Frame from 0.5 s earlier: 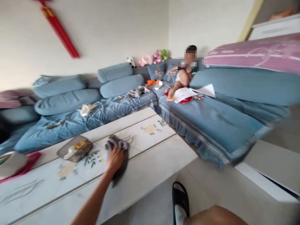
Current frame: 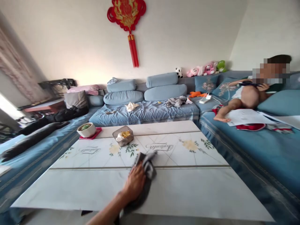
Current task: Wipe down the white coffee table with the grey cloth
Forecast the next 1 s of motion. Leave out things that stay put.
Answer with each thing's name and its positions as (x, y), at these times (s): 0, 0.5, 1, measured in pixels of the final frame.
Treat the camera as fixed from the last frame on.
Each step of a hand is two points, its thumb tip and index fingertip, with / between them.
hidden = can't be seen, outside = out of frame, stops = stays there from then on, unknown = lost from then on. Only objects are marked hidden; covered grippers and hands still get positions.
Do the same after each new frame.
grey cloth: (142, 178) (168, 173) (123, 174)
left hand: (146, 175)/(149, 166) (171, 191)/(175, 180) (126, 175)/(128, 166)

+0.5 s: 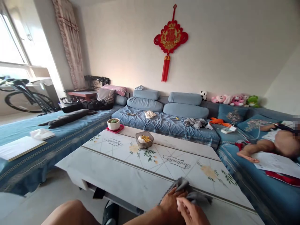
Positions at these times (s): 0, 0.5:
grey cloth: (184, 192) (141, 175)
left hand: (185, 211)/(191, 202) (145, 176)/(146, 169)

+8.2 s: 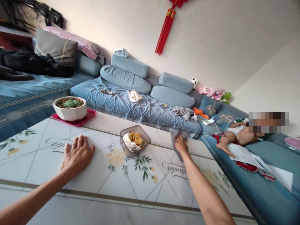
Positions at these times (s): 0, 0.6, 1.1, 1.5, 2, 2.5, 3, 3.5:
grey cloth: (179, 141) (195, 145) (156, 132) (202, 147) (217, 183) outside (204, 224) outside
right hand: (174, 140)/(172, 141) (188, 141)/(187, 141) (158, 134)/(157, 130) (197, 145)/(198, 145) (212, 182)/(207, 180) outside/(120, 223) (194, 223)/(187, 211) outside

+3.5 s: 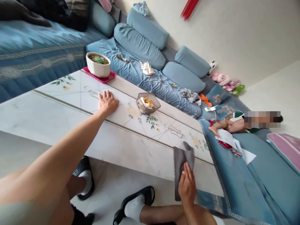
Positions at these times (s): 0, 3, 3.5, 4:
grey cloth: (183, 165) (166, 120) (181, 136) (197, 152)
right hand: (179, 170)/(180, 160) (163, 127)/(163, 120) unknown

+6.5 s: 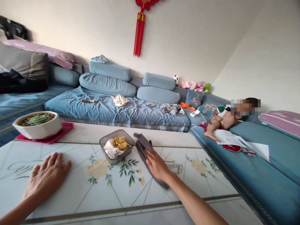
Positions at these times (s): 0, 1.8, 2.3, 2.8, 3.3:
grey cloth: (149, 156) hidden (199, 213) outside outside

